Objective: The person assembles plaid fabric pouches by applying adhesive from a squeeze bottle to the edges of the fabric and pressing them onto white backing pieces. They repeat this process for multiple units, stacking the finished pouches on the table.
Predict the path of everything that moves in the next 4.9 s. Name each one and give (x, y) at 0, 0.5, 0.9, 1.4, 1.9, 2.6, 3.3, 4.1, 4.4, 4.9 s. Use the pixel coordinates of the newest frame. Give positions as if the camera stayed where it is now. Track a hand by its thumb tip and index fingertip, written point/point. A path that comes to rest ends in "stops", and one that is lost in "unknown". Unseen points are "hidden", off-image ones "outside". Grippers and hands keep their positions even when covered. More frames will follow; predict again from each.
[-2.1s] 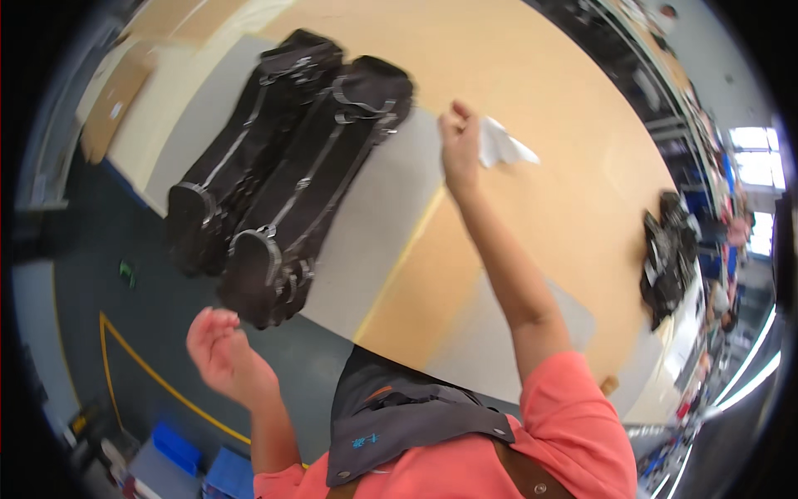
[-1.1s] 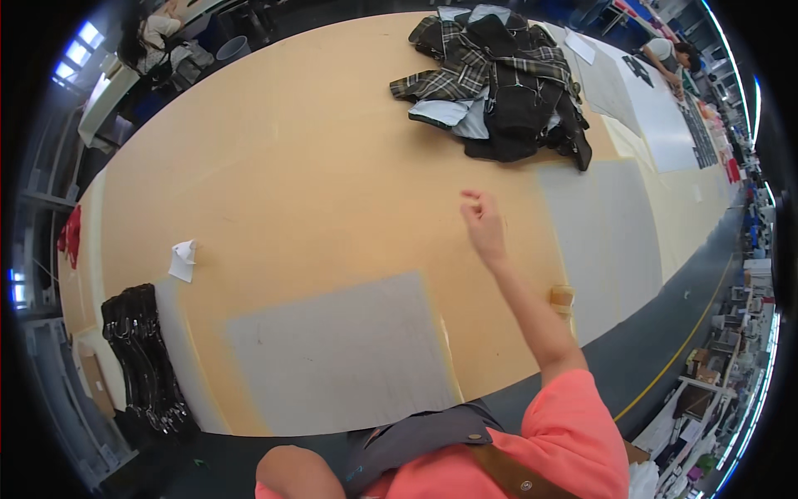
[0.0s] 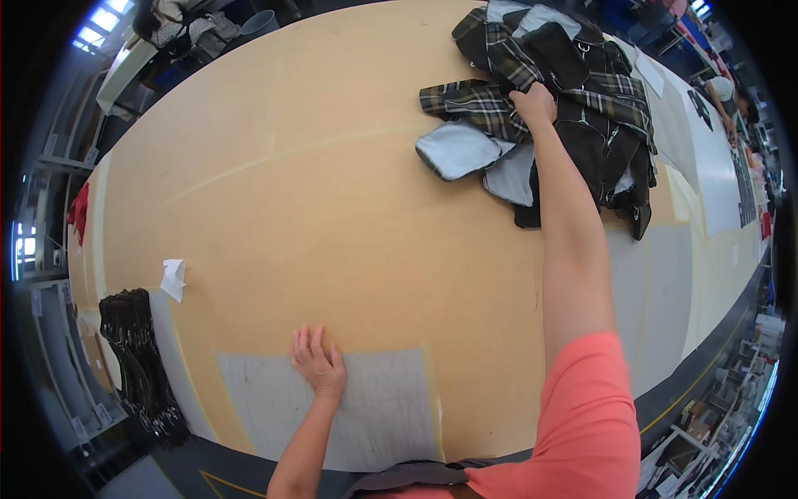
plaid fabric strip with gray-lined end pockets: hidden (396, 173) (386, 215) (385, 226) (343, 450) (268, 467) (361, 415) (361, 413) (360, 417) (366, 414)
plaid fabric strip with gray-lined end pockets: hidden (431, 244) (403, 278) stops
plaid fabric strip with gray-lined end pockets: hidden (367, 212) (358, 262) stops
left hand: (332, 346)/(316, 329) (335, 345)/(320, 327) (339, 343)/(324, 325) (351, 338)/(319, 317) (254, 453)/(250, 428) unknown
right hand: (511, 95)/(527, 95) (453, 201)/(448, 169) (369, 173)/(379, 164) (391, 198)/(403, 190) (404, 448)/(406, 431) (341, 412)/(335, 386) (476, 414)/(475, 403) (458, 412)/(464, 411) (467, 416)/(475, 410) (480, 404)/(483, 395)

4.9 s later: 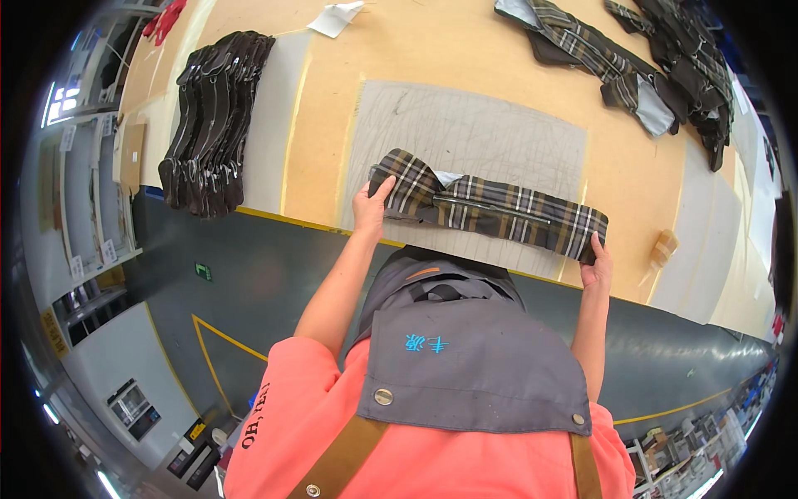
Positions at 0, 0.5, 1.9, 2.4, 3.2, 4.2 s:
plaid fabric strip with gray-lined end pockets: (489, 208) (485, 208) (489, 225) stops
plaid fabric strip with gray-lined end pockets: (596, 55) (596, 55) (584, 57) (587, 66) (501, 161) (502, 158)
left hand: (392, 180)/(390, 179) (375, 186)/(377, 184) (511, 31)/(478, 28) (498, 12)/(493, 13) (384, 145)/(365, 138) (396, 142)/(396, 139)
right hand: (595, 234)/(594, 231) (597, 235)/(593, 233) (606, 107)/(614, 87) (661, 130)/(657, 132) (603, 190)/(602, 193) (605, 185)/(597, 187)

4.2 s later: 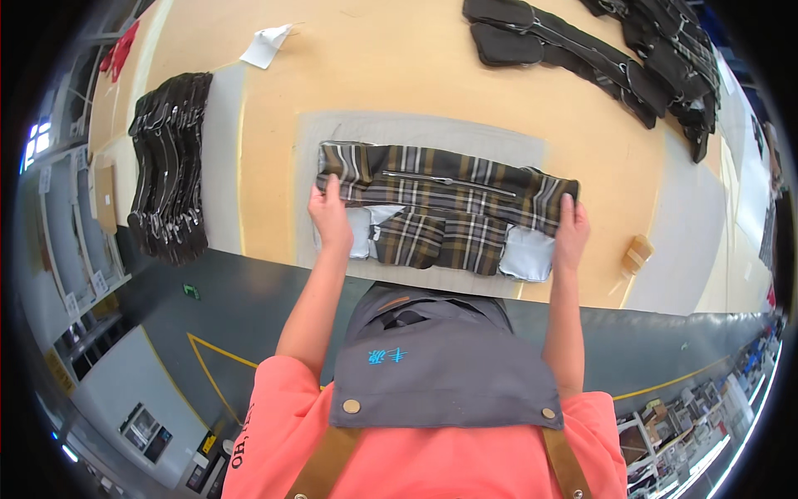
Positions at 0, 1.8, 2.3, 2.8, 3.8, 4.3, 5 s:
plaid fabric strip with gray-lined end pockets: (583, 45) (584, 26) outside (566, 68) (443, 123) (458, 126) (464, 128)
right hand: (567, 197)/(559, 198) (676, 45)/(675, 31) unknown

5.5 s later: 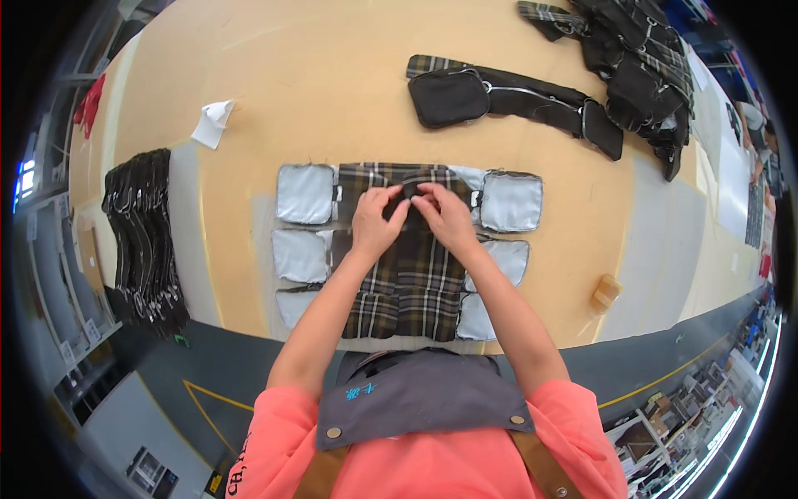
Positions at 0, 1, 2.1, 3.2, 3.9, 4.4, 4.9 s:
plaid fabric strip with gray-lined end pockets: (517, 102) (509, 99) (415, 128) (424, 129) stops
plaid fabric strip with gray-lined end pockets: hidden hidden hidden hidden (627, 24) (621, 22) (723, 88)
left hand: (405, 205)/(399, 190) (427, 97)/(435, 79) (311, 121)/(297, 113) (409, 122)/(401, 115) (406, 150)/(408, 134) (405, 152)/(406, 138) (410, 142)/(411, 130)
right hand: (417, 202)/(423, 189) (609, 135)/(609, 119) (534, 141)/(545, 134) (437, 126)/(442, 123) (610, 76)/(628, 68) (604, 28)/(614, 24) unknown

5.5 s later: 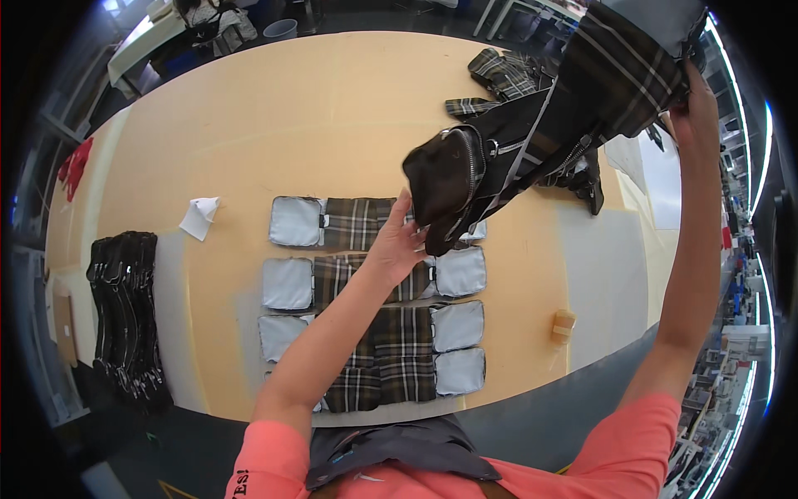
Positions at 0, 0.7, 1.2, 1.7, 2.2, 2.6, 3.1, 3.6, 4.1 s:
plaid fabric strip with gray-lined end pockets: (549, 125) (548, 142) (485, 153) (390, 169) (380, 178) (376, 173) stops
amber glue squeeze bottle: (562, 327) (562, 327) (562, 327) (562, 327) (562, 327) (562, 327) (562, 327) (562, 327) (580, 268)
left hand: (406, 194)/(418, 201) (454, 143)/(456, 134) (398, 125)/(398, 125) (297, 148)/(283, 164) (336, 171)/(325, 156) (342, 176)/(335, 173) (375, 171)/(365, 169) (437, 194)/(435, 171) (418, 196)/(420, 174)
right hand: (684, 58)/(676, 53) (650, 98)/(649, 107) (514, 169)/(519, 166) (486, 163)/(489, 166) (480, 177)/(486, 173) (480, 154)/(482, 158) (394, 174)/(395, 168) (570, 318)/(588, 311) (602, 272)/(591, 262)

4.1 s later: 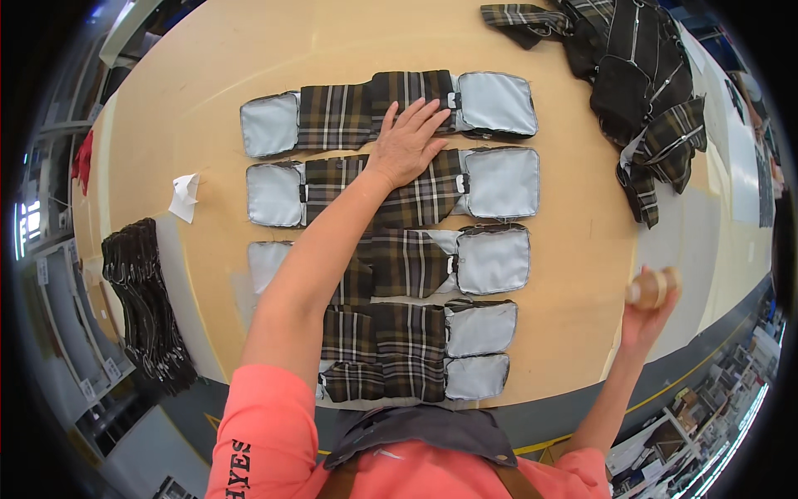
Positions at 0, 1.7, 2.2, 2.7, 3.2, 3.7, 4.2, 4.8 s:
amber glue squeeze bottle: (651, 288) (507, 81) (500, 86) (500, 86) (518, 92) (586, 190) (526, 199) (527, 194)
right hand: (674, 293)/(664, 269) (525, 84)/(543, 70) (508, 101)/(540, 74) (506, 102)/(540, 73) (548, 95)/(552, 81) (620, 205)/(609, 173) (534, 218)/(566, 180) (532, 209)/(566, 177)

